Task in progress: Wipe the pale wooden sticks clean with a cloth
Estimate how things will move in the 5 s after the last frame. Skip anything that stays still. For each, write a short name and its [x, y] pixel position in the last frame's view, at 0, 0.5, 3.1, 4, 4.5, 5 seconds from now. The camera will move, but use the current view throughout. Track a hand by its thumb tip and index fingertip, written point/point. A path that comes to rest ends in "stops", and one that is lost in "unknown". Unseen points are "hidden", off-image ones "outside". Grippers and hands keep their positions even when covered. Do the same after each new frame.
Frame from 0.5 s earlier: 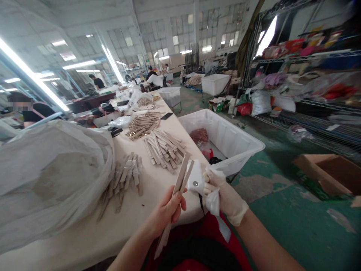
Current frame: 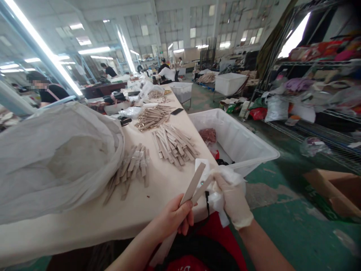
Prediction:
white wiping cloth: [218, 203] [208, 201] [200, 215] [194, 206] [201, 196] [204, 193]
small bunch of pale sticks: [185, 201] [177, 196] [157, 185] [181, 182] [170, 185] [169, 196]
left hand: [194, 201]/[195, 207] [184, 197]/[181, 201] [160, 188]/[160, 192] [185, 194]/[182, 197] [170, 187]/[174, 194] [172, 202]/[169, 206]

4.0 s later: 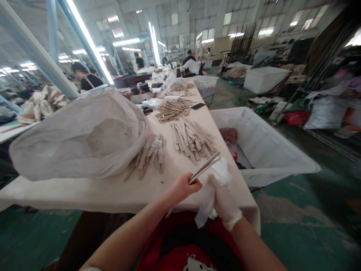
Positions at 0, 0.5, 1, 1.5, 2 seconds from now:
white wiping cloth: [208, 198] [217, 191] [220, 188] [219, 193] hidden
small bunch of pale sticks: [197, 174] [186, 173] [184, 184] [181, 185] [185, 185]
left hand: [200, 185]/[197, 188] [187, 175]/[189, 183] [187, 189]/[184, 193] [184, 196]/[181, 197] [185, 193]/[181, 197]
right hand: [209, 176]/[204, 175] [215, 171]/[216, 178] [216, 169]/[215, 170] [216, 174]/[217, 180] unknown

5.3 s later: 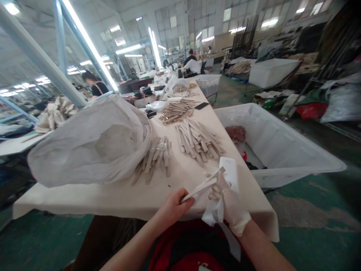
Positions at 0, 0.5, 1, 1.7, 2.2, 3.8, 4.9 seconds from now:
white wiping cloth: [214, 208] [216, 204] [221, 202] [227, 200] [228, 202] [211, 221] [211, 211]
small bunch of pale sticks: [196, 190] [149, 152] [206, 178] [198, 192] [195, 195] [208, 186] hidden
left hand: [195, 201]/[190, 207] [151, 154]/[152, 158] [207, 189]/[203, 194] [193, 198]/[189, 199] [190, 200]/[186, 201] [191, 194]/[193, 195] [209, 194]/[207, 197]

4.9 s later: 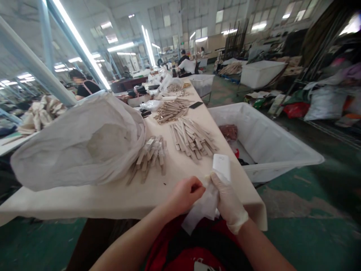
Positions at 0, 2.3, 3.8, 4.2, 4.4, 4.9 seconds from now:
white wiping cloth: [205, 205] [228, 191] [204, 211] [207, 204] [209, 195] [203, 199]
thick bunch of pale sticks: hidden [194, 186] [188, 169] [172, 160] [156, 145] [196, 166]
left hand: [203, 189]/[202, 192] [191, 207]/[188, 204] [188, 190]/[182, 190] [168, 172]/[165, 175] [153, 158]/[151, 161] [199, 186]/[195, 184]
right hand: [211, 175]/[208, 179] [232, 161]/[232, 171] [196, 184]/[197, 184] [200, 172]/[195, 174] [206, 168]/[200, 167] [205, 172]/[200, 175]

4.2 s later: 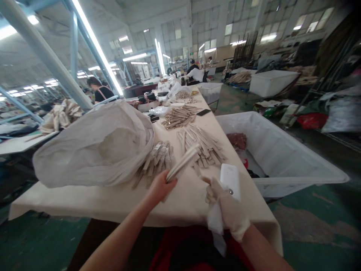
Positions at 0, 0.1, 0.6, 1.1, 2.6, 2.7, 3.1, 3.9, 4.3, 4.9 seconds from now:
white wiping cloth: [215, 217] [218, 207] [211, 211] [219, 217] [234, 199] [233, 201] [218, 211] [210, 223] [213, 212] [216, 226]
thick bunch of pale sticks: [179, 167] [164, 151] [205, 175] [197, 165] [189, 188] [192, 191] [199, 182] [193, 175] [157, 142] [203, 175]
left hand: [175, 179]/[172, 181] [161, 163]/[158, 166] [207, 196]/[203, 194] [200, 188]/[195, 188] [183, 206]/[180, 206] [183, 208]/[180, 207] [191, 197]/[189, 200] [183, 186]/[181, 186] [159, 157]/[158, 159] [201, 193]/[197, 194]
right hand: [209, 181]/[202, 183] [215, 178]/[208, 176] [213, 182]/[208, 185] [220, 185]/[210, 197] [229, 175]/[232, 184] [229, 175]/[230, 183] [206, 189]/[207, 195] [209, 184]/[202, 187] [212, 184]/[208, 183] [208, 194]/[206, 195]

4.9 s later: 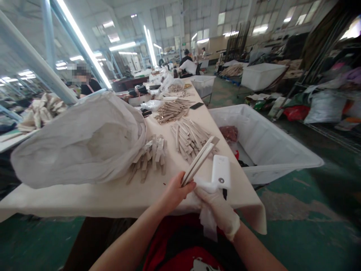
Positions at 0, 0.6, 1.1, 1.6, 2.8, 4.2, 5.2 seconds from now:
white wiping cloth: [208, 212] [220, 191] [222, 194] [225, 192] [197, 208] [219, 197] [215, 199]
thick bunch of pale sticks: [195, 166] [180, 184] [178, 187] [175, 187] [189, 171] [186, 180] [194, 181]
left hand: [193, 183]/[190, 184] [179, 197]/[177, 198] [178, 201]/[175, 201] [174, 198]/[171, 199] [181, 184]/[179, 188] [182, 191]/[183, 191] [187, 194]/[185, 195]
right hand: [200, 183]/[198, 184] [219, 163]/[218, 166] [222, 165]/[222, 164] [223, 166]/[223, 169] [202, 175]/[196, 180] [218, 166]/[218, 172] [205, 176]/[207, 184]

